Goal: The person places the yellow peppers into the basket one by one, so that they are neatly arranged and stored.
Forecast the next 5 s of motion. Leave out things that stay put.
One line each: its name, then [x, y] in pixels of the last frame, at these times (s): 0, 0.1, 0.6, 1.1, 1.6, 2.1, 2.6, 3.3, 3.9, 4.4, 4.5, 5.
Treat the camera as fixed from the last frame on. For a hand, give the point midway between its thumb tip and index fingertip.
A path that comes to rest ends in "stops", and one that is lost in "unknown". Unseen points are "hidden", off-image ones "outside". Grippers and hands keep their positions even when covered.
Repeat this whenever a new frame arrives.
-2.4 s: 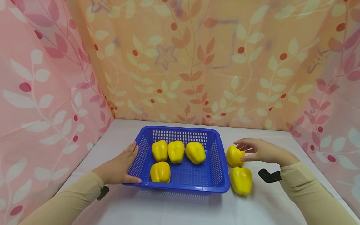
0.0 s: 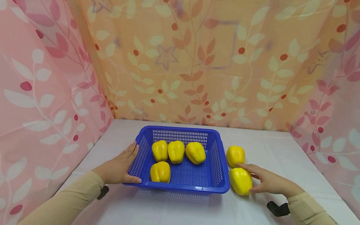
yellow bell pepper: [241, 181] [241, 181] [241, 180] [241, 178] [242, 173] [244, 163] [243, 155] [227, 150] [207, 149] [194, 152] [192, 154] [184, 159]
right hand: [243, 179] [243, 179] [242, 179] [243, 177] [245, 171] [246, 162] [245, 154] [229, 149] [208, 148] [194, 151] [192, 152] [184, 158]

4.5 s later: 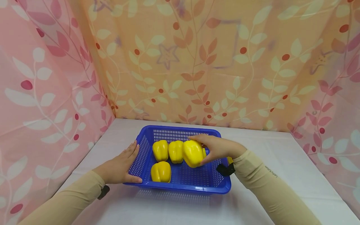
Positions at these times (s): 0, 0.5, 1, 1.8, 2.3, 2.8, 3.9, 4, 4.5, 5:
yellow bell pepper: [193, 154] [184, 159] [181, 164] [179, 169] [178, 172] stops
right hand: [193, 152] [184, 158] [180, 163] [178, 168] [177, 172] [176, 172] [179, 166] [180, 164] [189, 154] [198, 147]

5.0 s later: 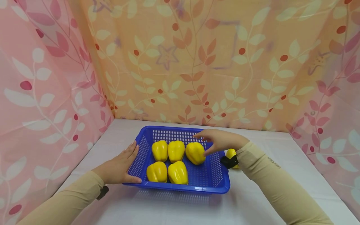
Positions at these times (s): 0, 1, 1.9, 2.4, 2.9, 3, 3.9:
right hand: [198, 147] [224, 141] [237, 147] [239, 150] [238, 153] [237, 154] [236, 156]

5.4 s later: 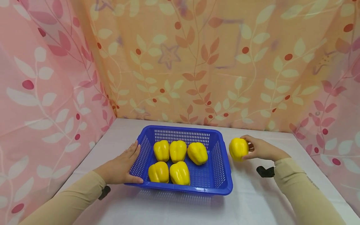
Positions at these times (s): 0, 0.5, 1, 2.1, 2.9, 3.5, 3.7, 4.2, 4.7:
yellow bell pepper: [238, 149] [236, 142] [231, 140] [205, 144] [196, 154] [194, 160] [194, 162] [195, 166] [195, 170]
right hand: [240, 149] [238, 142] [231, 140] [205, 145] [196, 155] [194, 161] [194, 162] [195, 165] [194, 170]

